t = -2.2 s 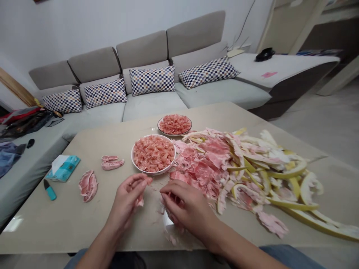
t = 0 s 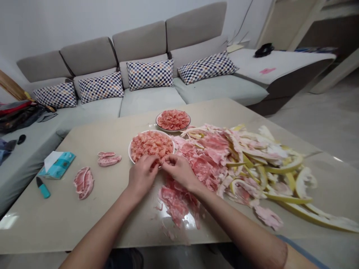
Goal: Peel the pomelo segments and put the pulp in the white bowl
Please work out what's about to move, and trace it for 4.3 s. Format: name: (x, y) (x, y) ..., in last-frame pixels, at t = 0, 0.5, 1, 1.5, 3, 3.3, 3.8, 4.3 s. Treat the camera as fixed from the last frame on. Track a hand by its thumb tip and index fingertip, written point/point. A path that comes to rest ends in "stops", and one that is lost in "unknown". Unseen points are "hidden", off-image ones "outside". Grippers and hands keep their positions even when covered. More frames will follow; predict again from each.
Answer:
pink pomelo segment with membrane: (160, 164) (164, 162) (154, 168) (143, 173) (157, 199) (159, 201) (162, 207) (165, 204)
left hand: (156, 165)/(160, 159) (160, 166)/(161, 157) (156, 161)/(159, 156) (148, 157)/(150, 164) (156, 194)/(157, 184) (159, 199)/(159, 184) (162, 200)/(160, 187) (165, 203)/(162, 195)
right hand: (163, 163)/(162, 167) (167, 160)/(166, 165) (179, 160)/(182, 164) (194, 195)/(190, 198) (162, 197)/(161, 202) (167, 193)/(163, 194) (169, 199)/(166, 205) (172, 195)/(171, 203)

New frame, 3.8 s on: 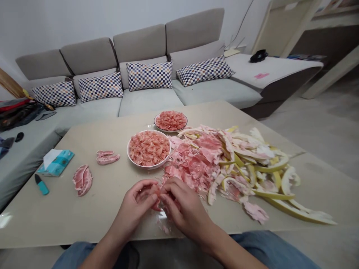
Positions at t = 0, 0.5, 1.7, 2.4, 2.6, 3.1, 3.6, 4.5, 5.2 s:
left hand: (158, 194)/(157, 182) (160, 196)/(158, 189) (154, 190)/(154, 189) (152, 188)/(156, 178) (150, 188)/(154, 175) (158, 191)/(157, 189) (155, 191)/(155, 185) (159, 196)/(157, 184) (157, 197)/(156, 185)
right hand: (165, 193)/(162, 198) (167, 189)/(166, 197) (164, 192)/(165, 203) (163, 191)/(159, 185) (157, 200)/(156, 192) (161, 191)/(160, 194) (162, 189)/(160, 194) (163, 190)/(158, 189) (163, 190)/(162, 191)

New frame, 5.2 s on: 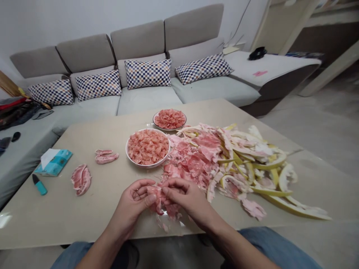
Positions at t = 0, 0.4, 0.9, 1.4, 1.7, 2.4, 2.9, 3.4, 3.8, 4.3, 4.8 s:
pink pomelo segment with membrane: (158, 199) (156, 200) (156, 198) (158, 201) (159, 205) (158, 213) (153, 209) (138, 155) (128, 147) (131, 152) (124, 153)
left hand: (157, 196)/(155, 184) (155, 195)/(154, 184) (156, 196)/(152, 184) (156, 199)/(155, 185) (157, 202)/(157, 189) (156, 208)/(159, 199) (149, 205)/(152, 194) (132, 151)/(135, 145) (125, 142)/(129, 137) (128, 152)/(132, 142) (123, 150)/(128, 142)
right hand: (162, 189)/(161, 190) (161, 190)/(162, 192) (158, 196)/(160, 194) (165, 200)/(165, 200) (167, 203)/(166, 202) (171, 211)/(168, 206) (168, 208)/(166, 203) (148, 146)/(151, 144) (137, 132)/(139, 130) (137, 148)/(137, 149) (141, 138)/(139, 138)

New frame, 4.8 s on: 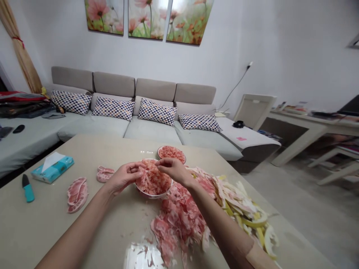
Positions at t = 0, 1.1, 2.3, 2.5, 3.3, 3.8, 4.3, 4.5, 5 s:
pink pomelo segment with membrane: (144, 176) (150, 175) (162, 188) (164, 210) (165, 226) (160, 223) (155, 223) (158, 223) (161, 222)
left hand: (145, 174)/(147, 168) (151, 174)/(150, 176) (165, 187)/(163, 188) (169, 195)/(172, 199) (166, 229)/(158, 209) (161, 221)/(157, 205) (157, 224)/(156, 202) (159, 225)/(157, 205) (162, 222)/(161, 220)
right hand: (158, 167)/(155, 167) (151, 172)/(150, 173) (167, 187)/(161, 187) (168, 221)/(166, 210) (169, 217)/(167, 229) (171, 194)/(168, 197) (157, 226)/(154, 216) (159, 225)/(156, 218) (161, 214)/(161, 219)

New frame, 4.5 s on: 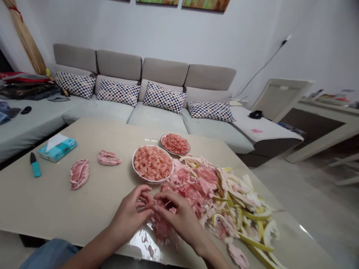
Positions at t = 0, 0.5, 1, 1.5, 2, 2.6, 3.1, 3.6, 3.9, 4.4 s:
pink pomelo segment with membrane: (154, 207) (156, 206) (151, 207) (151, 207) (152, 210) (150, 214) (151, 207) (154, 212) (156, 210) (155, 207)
left hand: (154, 209)/(153, 190) (157, 207)/(157, 204) (153, 198)/(153, 202) (154, 205)/(151, 204) (153, 210)/(151, 208) (153, 209)/(149, 208) (156, 201)/(154, 205) (159, 214)/(157, 199) (158, 212)/(154, 203) (155, 206)/(150, 202)
right hand: (154, 208)/(152, 202) (157, 199)/(157, 203) (159, 197)/(156, 199) (157, 199)/(155, 202) (156, 206)/(155, 206) (159, 209)/(157, 205) (164, 159)/(158, 154) (155, 212)/(155, 206) (159, 203)/(158, 205) (163, 198)/(160, 200)

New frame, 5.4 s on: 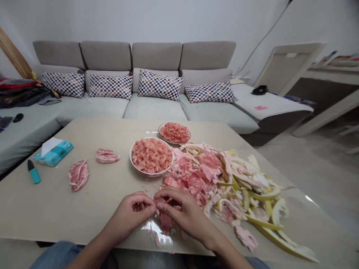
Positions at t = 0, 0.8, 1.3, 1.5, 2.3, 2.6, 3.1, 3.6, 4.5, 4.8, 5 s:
pink pomelo segment with membrane: (156, 208) (154, 209) (156, 206) (155, 204) (154, 199) (151, 196) (158, 210) (156, 207) stops
left hand: (157, 206)/(158, 213) (155, 207)/(154, 214) (155, 205)/(155, 210) (155, 204)/(156, 208) (153, 198)/(154, 202) (149, 194)/(150, 199) (160, 207)/(157, 214) (156, 207)/(159, 211) (155, 206)/(153, 213) (154, 203)/(153, 212) (151, 205)/(152, 212)
right hand: (158, 204)/(154, 201) (153, 202)/(151, 203) (157, 200)/(154, 199) (159, 196)/(155, 198) (164, 166)/(159, 164) (160, 167)/(153, 161) (164, 211)/(157, 207) (159, 206)/(155, 206) (160, 203)/(155, 212) (157, 203)/(154, 208) (159, 202)/(155, 205)

